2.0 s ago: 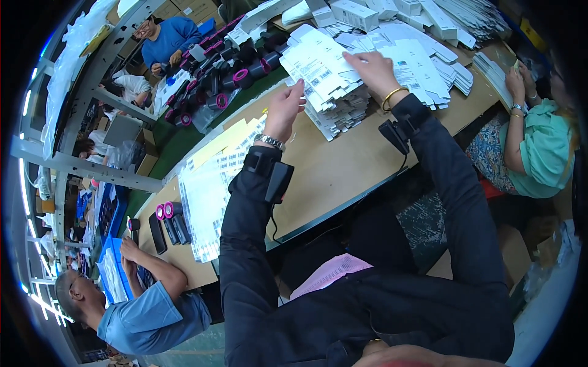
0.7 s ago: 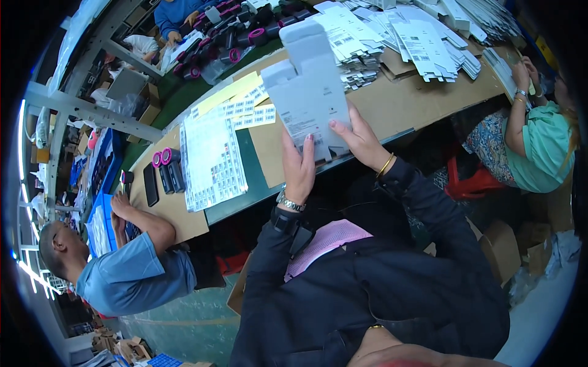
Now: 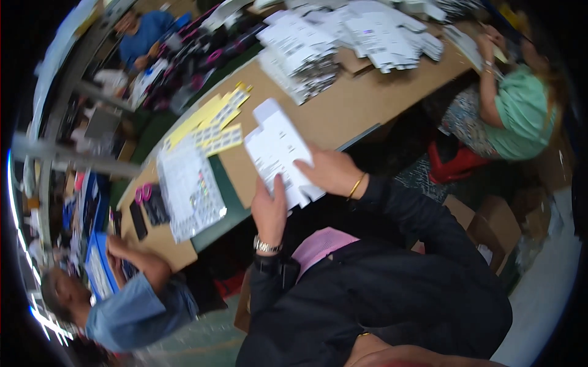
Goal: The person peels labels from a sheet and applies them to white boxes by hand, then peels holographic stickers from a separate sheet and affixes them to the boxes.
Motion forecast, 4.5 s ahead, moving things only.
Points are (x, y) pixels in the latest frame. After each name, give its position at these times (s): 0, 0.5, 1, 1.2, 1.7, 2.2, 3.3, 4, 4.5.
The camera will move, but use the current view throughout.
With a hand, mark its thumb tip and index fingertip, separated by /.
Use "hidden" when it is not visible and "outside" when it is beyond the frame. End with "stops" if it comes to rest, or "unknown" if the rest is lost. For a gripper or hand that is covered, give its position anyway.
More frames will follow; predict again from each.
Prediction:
holographic sticker sheet: (191, 188) (191, 188) (191, 188) (191, 188) (190, 175) (175, 167) (291, 160) (291, 176) (323, 194)
left hand: (278, 176)/(268, 171) (225, 194)/(218, 196) (201, 203)/(180, 204) (211, 184)/(190, 182) (210, 180)/(207, 184) (180, 190)/(178, 194) (297, 213)/(282, 199) (246, 221)/(231, 206) (275, 224)/(266, 209)
right hand: (299, 164)/(305, 145) (313, 121)/(314, 116) (319, 122)/(318, 118) (319, 121)/(319, 119) (318, 123)/(318, 120) (317, 121)/(318, 120) (321, 154)/(308, 145) (347, 161)/(330, 143) (385, 171)/(385, 147)

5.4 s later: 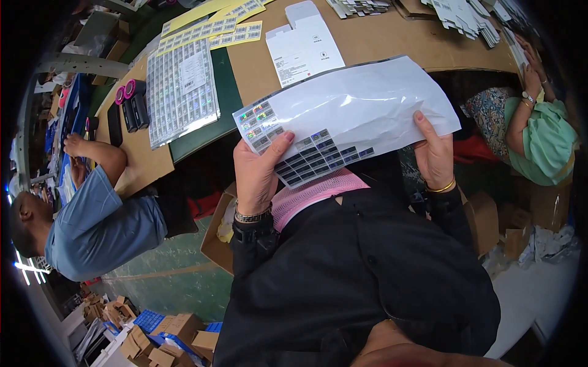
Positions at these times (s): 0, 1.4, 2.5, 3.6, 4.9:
holographic sticker sheet: (345, 117) (339, 117) (329, 118) (328, 113) (304, 131)
left hand: (286, 135)/(278, 118) (294, 142)/(289, 130) (286, 139)/(284, 123) (281, 117)/(279, 103) (303, 95)/(300, 82)
right hand: (417, 115)/(417, 94) (362, 170)/(341, 152) (343, 144)/(335, 123) (342, 137)/(344, 128) (304, 55)/(308, 53)

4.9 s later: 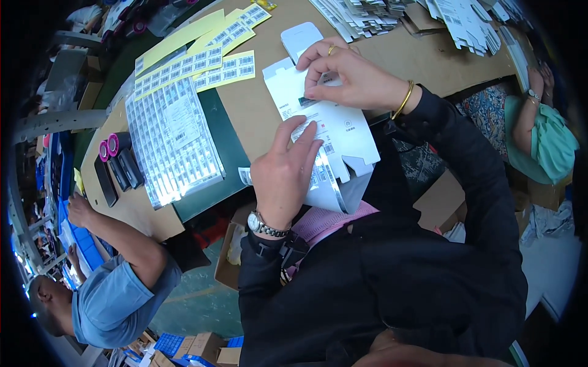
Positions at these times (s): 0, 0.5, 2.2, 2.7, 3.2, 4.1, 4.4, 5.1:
flat white box: (323, 119) (323, 119) (323, 119) (323, 119) (323, 119) (323, 119) (321, 104) (310, 101)
left hand: (317, 145)/(312, 130) (319, 146)/(314, 130) (315, 145)/(315, 128) (314, 144)/(313, 130) (314, 144)/(315, 128) (314, 144)/(312, 127) (297, 156)/(285, 140) (301, 160)/(285, 134)
right hand: (312, 95)/(316, 90) (310, 93)/(315, 89) (313, 101)/(317, 99) (314, 101)/(317, 100) (313, 102)/(316, 100) (312, 89)/(305, 55) (363, 126)/(365, 101) (359, 161)/(358, 113)

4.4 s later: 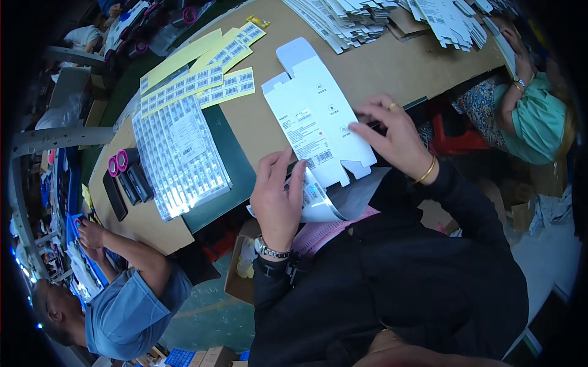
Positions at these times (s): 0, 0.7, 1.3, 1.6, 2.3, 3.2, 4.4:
holographic sticker sheet: (329, 200) (333, 198) (334, 193) (320, 202) (353, 186) (349, 194) (348, 173)
left hand: (298, 165)/(286, 150) (301, 168)/(285, 144) (286, 171)/(280, 157) (266, 177)/(254, 159) (293, 176)/(298, 171) (309, 185)/(301, 178) (314, 158)/(309, 155)
right hand: (358, 132)/(358, 109) (355, 164)/(351, 119) (444, 60)/(452, 43) (365, 203)/(349, 174) (376, 170)/(371, 156) (340, 183)/(335, 171) (313, 110)/(315, 106)

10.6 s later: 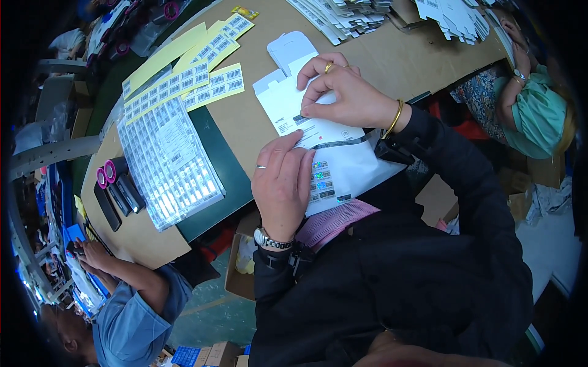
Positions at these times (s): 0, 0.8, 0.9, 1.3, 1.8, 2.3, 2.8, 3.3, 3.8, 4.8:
flat white box: (301, 103) (301, 103) (301, 103) (315, 112) (310, 89) hidden hidden hidden hidden hidden
holographic sticker sheet: (347, 171) (350, 171) (350, 171) (357, 188) (362, 181) (357, 180) (365, 173) (378, 144) (357, 181) (347, 170)
left hand: (309, 155)/(303, 151) (308, 154)/(303, 151) (308, 154)/(303, 153) (310, 182)/(303, 182) (306, 186)/(302, 185) (309, 187)/(307, 183) (300, 182)/(296, 176) (304, 178)/(299, 175) (306, 176)/(300, 179) (316, 150)/(308, 147)
right hand: (309, 114)/(312, 112) (302, 107)/(294, 78) (303, 104)/(295, 75) (353, 134)/(353, 102) (368, 123)/(361, 107) (437, 70)/(434, 47) (365, 169)/(362, 157) (345, 180)/(340, 174) (357, 140)/(355, 133) (310, 106)/(312, 104)

